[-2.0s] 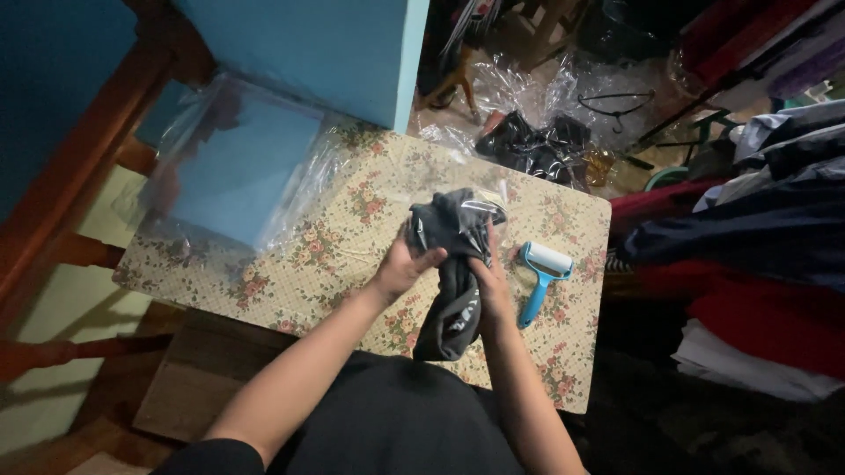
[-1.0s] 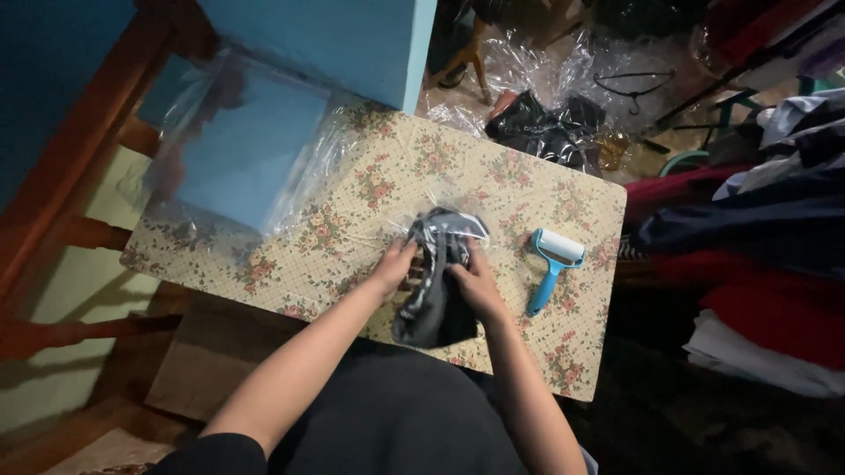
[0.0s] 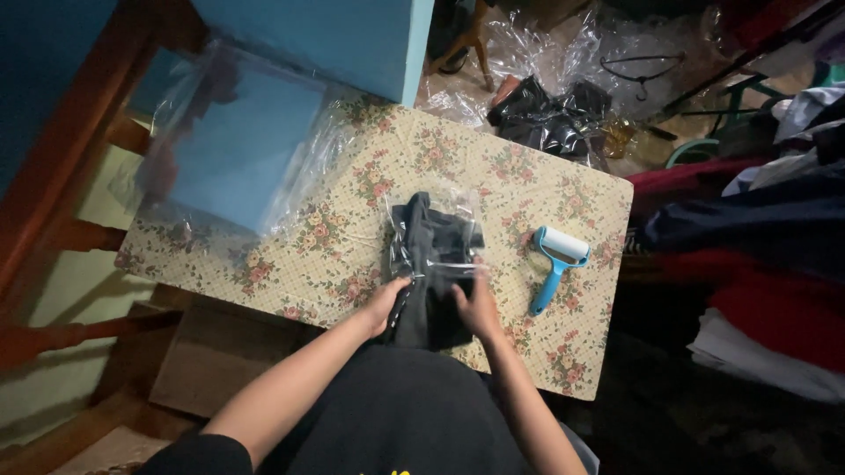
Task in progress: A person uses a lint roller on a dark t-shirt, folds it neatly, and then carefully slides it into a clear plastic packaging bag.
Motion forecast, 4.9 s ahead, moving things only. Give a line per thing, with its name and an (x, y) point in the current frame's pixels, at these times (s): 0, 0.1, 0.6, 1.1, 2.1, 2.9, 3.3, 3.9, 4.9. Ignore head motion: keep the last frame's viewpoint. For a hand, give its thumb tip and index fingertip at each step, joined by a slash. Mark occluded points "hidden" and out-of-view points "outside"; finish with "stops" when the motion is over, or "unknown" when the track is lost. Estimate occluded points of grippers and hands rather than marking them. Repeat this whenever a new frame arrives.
folded dark t-shirt: (434, 273) (434, 274) (432, 274) (432, 289) (439, 235) (438, 260) stops
clear plastic packaging bag: (434, 234) (433, 237) (436, 234) (438, 254) (439, 221) (435, 252) (434, 246) (435, 243) (430, 250)
left hand: (411, 275)/(410, 282) (412, 291)/(402, 289) (413, 273)/(404, 277) (396, 289)/(393, 300) (400, 250)/(403, 260) (393, 288)/(390, 295) (433, 308)/(432, 278) (460, 285)/(453, 282) (466, 279)/(478, 262)
right hand: (449, 288)/(473, 257) (449, 298)/(462, 284) (476, 286)/(474, 287) (476, 309)/(477, 308) (494, 266)/(485, 263) (497, 285)/(489, 283) (462, 308)/(474, 306) (488, 294)/(483, 286) (479, 280)/(465, 285)

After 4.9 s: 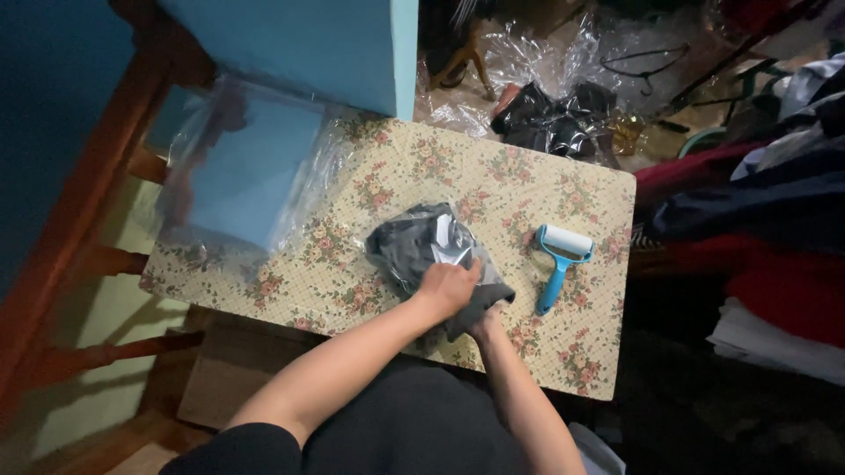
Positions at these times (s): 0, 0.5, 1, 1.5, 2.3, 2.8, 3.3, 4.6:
folded dark t-shirt: (433, 261) (443, 268) (437, 256) (454, 276) (451, 272) (451, 272) (454, 281) (438, 278)
clear plastic packaging bag: (428, 255) (437, 263) (435, 252) (450, 271) (448, 268) (448, 269) (450, 278) (438, 278)
left hand: (463, 280)/(474, 263) (490, 289)/(496, 267) (466, 305)/(479, 277) (461, 314)/(457, 313) (491, 322)/(482, 315) (470, 308)/(464, 304) (398, 280)/(389, 281) (387, 264)/(383, 274)
right hand: (479, 282)/(467, 288) (496, 286)/(478, 288) (496, 281)/(475, 282) (522, 303)/(507, 306) (473, 323)/(471, 306) (426, 297)/(408, 269) (405, 294)/(408, 261) (434, 247)/(453, 240)

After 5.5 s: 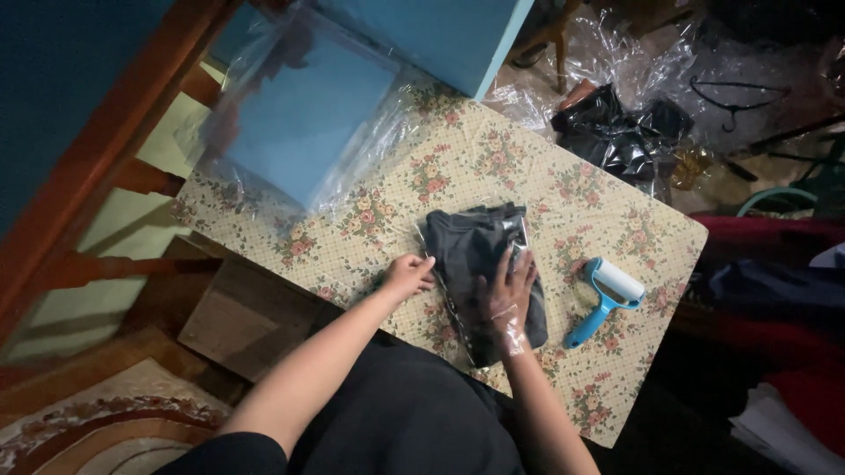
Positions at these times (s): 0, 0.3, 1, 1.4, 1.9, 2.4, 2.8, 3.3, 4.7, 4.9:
folded dark t-shirt: (483, 276) (486, 276) (482, 268) (483, 267) (480, 265) (486, 269) (486, 269) (504, 252) (481, 281) (482, 283)
clear plastic packaging bag: (483, 276) (486, 276) (482, 268) (483, 267) (480, 265) (484, 272) (485, 273) (503, 258) (478, 289) (481, 291)
left hand: (433, 256)/(426, 263) (434, 255)/(427, 259) (423, 235)/(426, 244) (426, 231)/(428, 244) (429, 231)/(429, 242) (436, 241)/(435, 247) (443, 247)/(434, 248) (548, 255)/(549, 240) (438, 330)/(423, 324) (433, 302)/(421, 299)
right hand: (480, 279)/(509, 248) (461, 290)/(476, 260) (464, 253)/(461, 234) (464, 252)/(461, 237) (462, 251)/(460, 232) (461, 283)/(488, 251) (467, 276)/(497, 250) (507, 274)/(511, 262) (508, 289)/(504, 298) (481, 319)/(484, 300)

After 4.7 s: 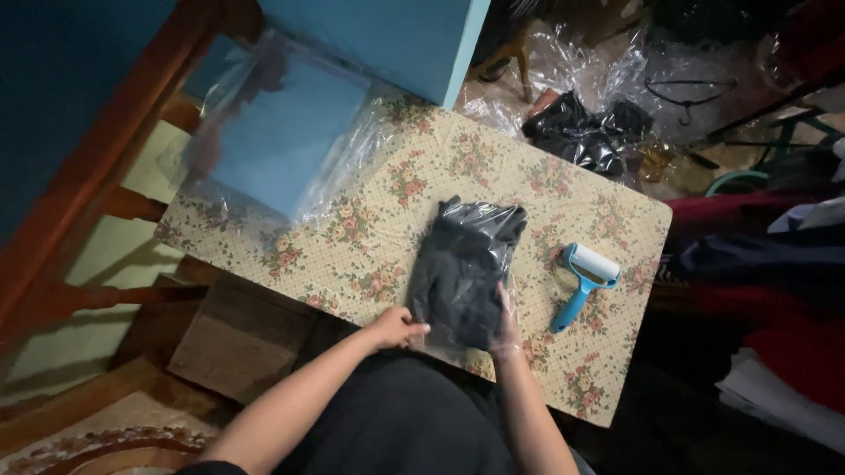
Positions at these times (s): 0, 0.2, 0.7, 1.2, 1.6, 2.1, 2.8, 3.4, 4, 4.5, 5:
folded dark t-shirt: (466, 274) (469, 279) (455, 255) (439, 279) (445, 267) (447, 276) (460, 268) (473, 270) (475, 267) stops
clear plastic packaging bag: (465, 282) (469, 287) (458, 258) (438, 286) (445, 275) (448, 283) (460, 277) (472, 278) (477, 275) (473, 271) (474, 266)
left hand: (429, 327)/(415, 325) (422, 302)/(411, 300) (426, 267)/(413, 255) (407, 287)/(390, 282) (411, 272)/(394, 271) (418, 286)/(407, 295) (438, 286)/(422, 291) (432, 287)/(427, 291) (439, 274)/(427, 278) (457, 341)/(458, 330) (481, 336)/(475, 324)
right hand: (493, 279)/(490, 288) (472, 315)/(473, 296) (458, 266)/(461, 251) (438, 325)/(440, 315) (453, 337)/(454, 300) (441, 325)/(473, 315) (469, 329)/(475, 320) (513, 319)/(506, 337) (550, 311)/(551, 314) (527, 334)/(531, 334) (508, 339)/(505, 328)

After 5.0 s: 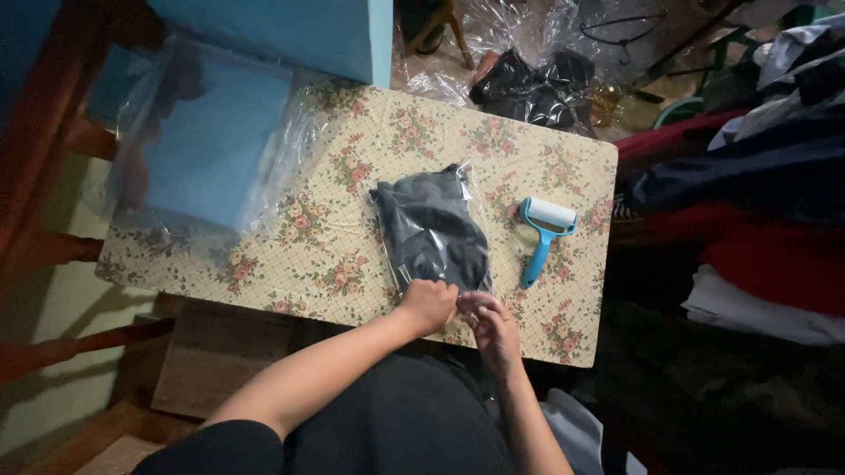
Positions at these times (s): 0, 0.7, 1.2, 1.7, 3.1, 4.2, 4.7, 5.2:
folded dark t-shirt: (432, 236) (433, 239) (430, 236) (433, 234) (440, 240) (438, 244) (438, 256) (421, 265)
clear plastic packaging bag: (433, 241) (434, 243) (431, 238) (433, 236) (442, 250) (448, 243) (445, 251) (424, 256)
left hand: (453, 308)/(445, 298) (463, 302)/(451, 297) (460, 293)/(452, 291) (460, 281)/(455, 278) (414, 302)/(384, 315) (382, 260)/(401, 230) (375, 237)/(377, 236) (379, 160)/(373, 159)
right hand: (477, 306)/(473, 296) (448, 267)/(450, 235) (447, 217)/(459, 210) (444, 220)/(458, 208) (499, 342)/(494, 321) (530, 288)/(528, 245) (525, 252)/(517, 261) (514, 191)/(507, 197)

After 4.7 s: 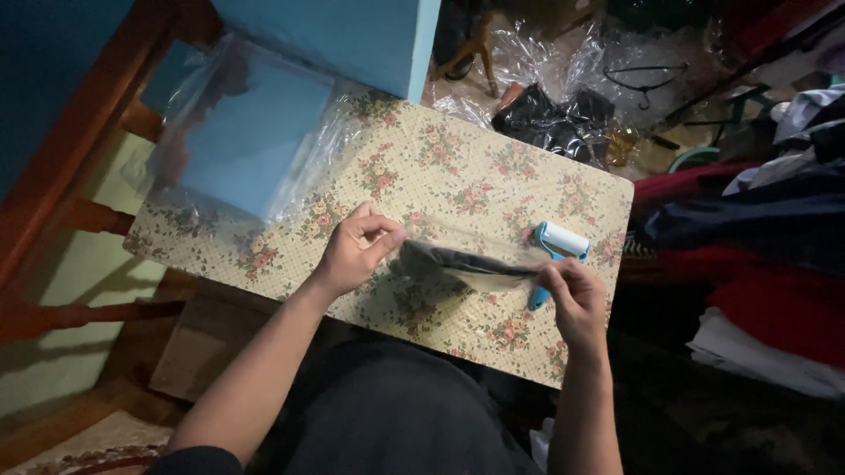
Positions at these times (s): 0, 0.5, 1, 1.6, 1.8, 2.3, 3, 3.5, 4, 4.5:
folded dark t-shirt: (459, 263) (437, 273) (424, 273) (423, 263) (418, 247) (417, 266) (410, 267) (408, 263) (413, 257) (410, 256)
clear plastic packaging bag: (467, 259) (441, 265) (428, 263) (428, 257) (423, 246) (423, 269) (416, 268) (413, 264) (416, 257) (414, 257)
left hand: (403, 237)/(404, 237) (411, 168)/(404, 167) (392, 267)/(384, 269) (372, 282)/(361, 276) (366, 227)/(357, 220) (375, 213)/(357, 210) (376, 203)/(365, 207) stops
right hand: (544, 267)/(534, 276) (534, 213)/(526, 217) (461, 292)/(481, 272) (470, 245)/(490, 211) (480, 268)/(491, 257) (479, 290)/(480, 284) (473, 264)/(473, 263) (478, 259)/(476, 257) (472, 255)/(474, 271) (443, 260)/(445, 234)

